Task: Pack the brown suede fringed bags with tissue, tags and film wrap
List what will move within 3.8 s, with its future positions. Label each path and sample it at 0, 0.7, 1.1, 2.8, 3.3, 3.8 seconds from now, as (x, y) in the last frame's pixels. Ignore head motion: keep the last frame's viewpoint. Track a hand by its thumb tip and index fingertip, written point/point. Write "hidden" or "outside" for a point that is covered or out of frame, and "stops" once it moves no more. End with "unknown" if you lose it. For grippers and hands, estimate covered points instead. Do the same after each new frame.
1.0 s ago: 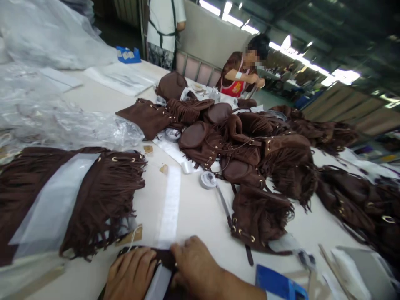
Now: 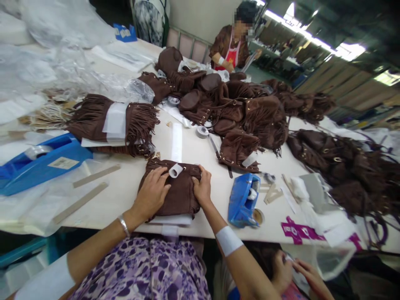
brown suede fringed bag: (175, 192) (172, 189) (170, 191) (166, 164) (166, 164) (171, 178)
left hand: (168, 183)/(171, 174) (171, 194)/(177, 183) (173, 198)/(181, 187) unknown
right hand: (196, 178)/(199, 166) (177, 227)/(176, 204) (179, 220)/(177, 203) unknown

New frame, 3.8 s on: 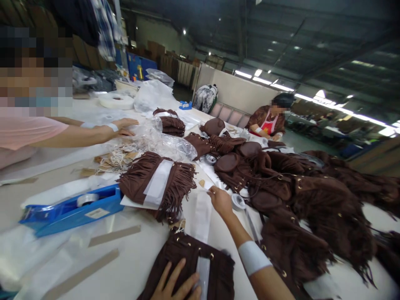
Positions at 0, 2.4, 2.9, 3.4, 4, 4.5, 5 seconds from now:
brown suede fringed bag: (191, 275) hidden outside outside (180, 297) outside (181, 295)
translucent film wrap strip: (202, 215) (194, 257) (202, 261) outside outside outside outside
right hand: (210, 192)/(210, 194) (210, 237)/(206, 239) (209, 246)/(201, 240) (222, 299)/(214, 292) outside outside outside

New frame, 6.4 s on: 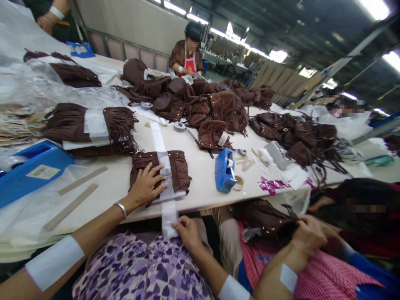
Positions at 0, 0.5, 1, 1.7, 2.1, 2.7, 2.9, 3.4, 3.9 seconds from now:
translucent film wrap strip: (168, 208) (169, 213) (168, 210) (167, 218) (168, 221) (171, 221) (173, 216) (176, 215) (167, 217)
left hand: (165, 186)/(166, 179) (166, 186)/(166, 178) (165, 185)/(168, 174) (165, 184)/(168, 172) stops
right hand: (175, 224)/(176, 229) (180, 225)/(181, 215) (172, 229)/(175, 231) (171, 243)/(175, 240) (172, 251)/(176, 247) (181, 236)/(176, 235) (188, 228)/(179, 223) (189, 238)/(185, 243) (250, 171)/(244, 175)

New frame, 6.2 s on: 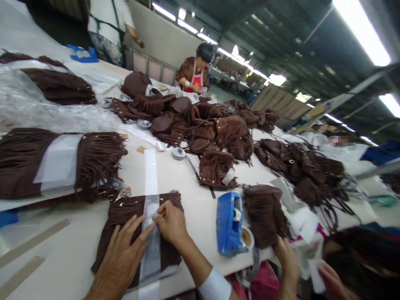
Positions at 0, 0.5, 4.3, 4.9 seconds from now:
left hand: (138, 247)/(149, 229) (135, 241)/(138, 226) unknown
right hand: (152, 219)/(155, 214) (152, 219)/(156, 215) (252, 249)/(252, 250) (241, 260)/(244, 268)

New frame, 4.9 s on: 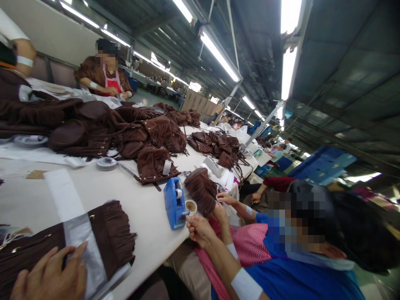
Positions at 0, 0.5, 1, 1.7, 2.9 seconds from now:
brown suede fringed bag: hidden (68, 269) (60, 272) (52, 275) (58, 274)
translucent film wrap strip: hidden (87, 254) (81, 256) (76, 257) (82, 259)
small piece of clear tape: (186, 217) (185, 218) (138, 237) (82, 237) (79, 236)
right hand: (185, 217)/(189, 222) (184, 220)/(188, 222) (137, 236)/(143, 238) (83, 234)/(85, 232) (83, 235)/(83, 234)

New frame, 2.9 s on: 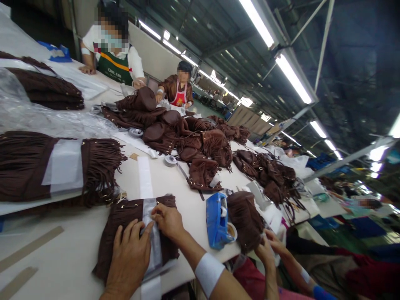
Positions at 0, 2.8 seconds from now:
right hand: (154, 216)/(153, 215) (195, 250)/(197, 252)

